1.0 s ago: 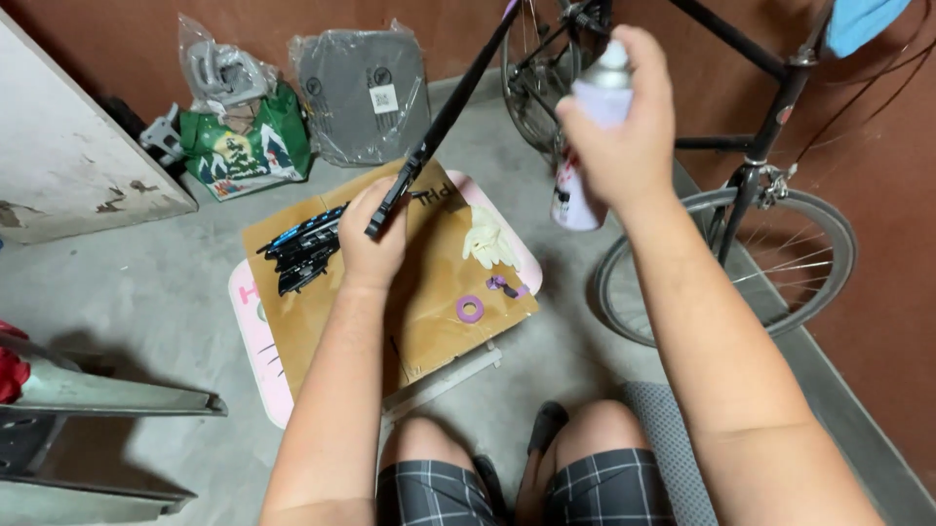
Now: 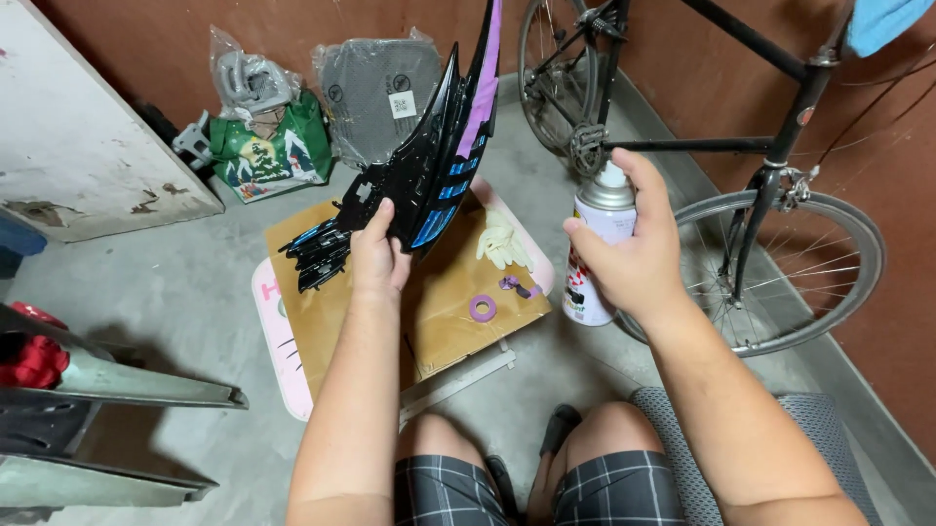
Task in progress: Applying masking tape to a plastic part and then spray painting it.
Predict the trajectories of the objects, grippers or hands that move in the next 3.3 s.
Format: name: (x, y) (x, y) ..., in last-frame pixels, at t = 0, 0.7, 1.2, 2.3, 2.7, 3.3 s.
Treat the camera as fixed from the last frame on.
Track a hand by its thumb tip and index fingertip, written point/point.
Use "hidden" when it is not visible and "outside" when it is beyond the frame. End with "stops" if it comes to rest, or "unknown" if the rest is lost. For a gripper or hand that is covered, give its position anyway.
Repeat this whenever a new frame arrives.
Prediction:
black plastic wing part with purple tape: (429, 158) (448, 176) (439, 180) (385, 352) (366, 369) (357, 367)
spray paint can: (598, 245) (570, 150) (558, 201) (544, 436) stops
left hand: (394, 194)/(392, 193) (395, 216)/(408, 210) (389, 221)/(399, 217) (342, 443)/(327, 420) (334, 464)/(324, 443) (329, 464)/(318, 443)
right hand: (571, 224)/(618, 151) (539, 127)/(571, 56) (528, 174)/(562, 98) (526, 432)/(550, 379) stops

